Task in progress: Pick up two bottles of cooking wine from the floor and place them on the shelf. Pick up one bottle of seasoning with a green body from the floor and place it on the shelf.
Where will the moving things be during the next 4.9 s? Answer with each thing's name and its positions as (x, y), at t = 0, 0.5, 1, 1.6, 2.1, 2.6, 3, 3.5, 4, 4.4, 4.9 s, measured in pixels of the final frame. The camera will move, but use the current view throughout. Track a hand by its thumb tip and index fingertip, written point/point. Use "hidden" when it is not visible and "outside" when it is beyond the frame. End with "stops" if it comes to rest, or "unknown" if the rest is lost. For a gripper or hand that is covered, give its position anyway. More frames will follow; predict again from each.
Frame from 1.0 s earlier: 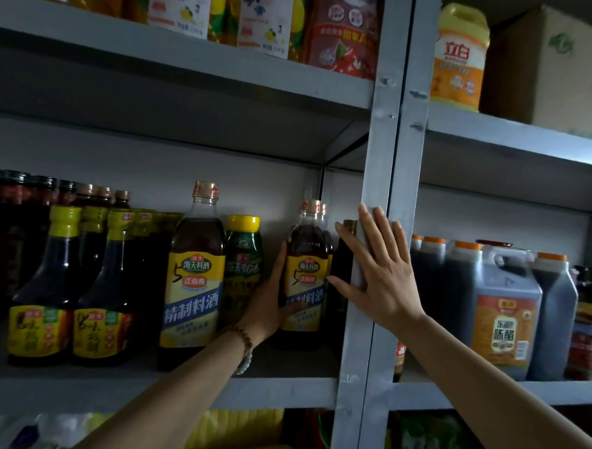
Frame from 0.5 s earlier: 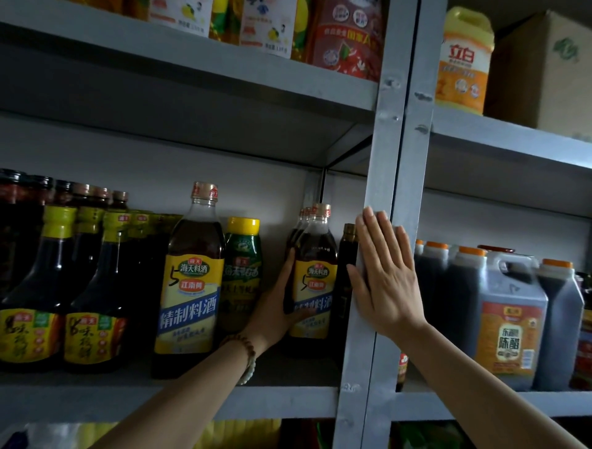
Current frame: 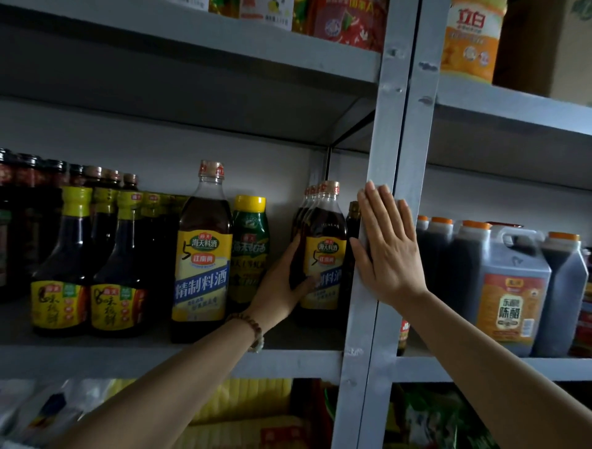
cooking wine bottle with yellow and blue label: (203, 258) (203, 258) (229, 261) (286, 266) (315, 267) (328, 267) (331, 266) stops
left hand: (322, 275)/(304, 231) (199, 241)/(169, 194) (219, 270)/(205, 221) (276, 278)/(265, 232) (306, 280)/(292, 236) (322, 295)/(304, 250) (318, 292)/(301, 253) outside/(60, 390) unknown
right hand: (353, 232)/(364, 191) (216, 261)/(247, 227) (233, 262)/(250, 239) (321, 251)/(325, 217) (351, 270)/(374, 228) (352, 271)/(374, 228) (353, 272)/(375, 228) (170, 410)/(181, 351) outside outside outside

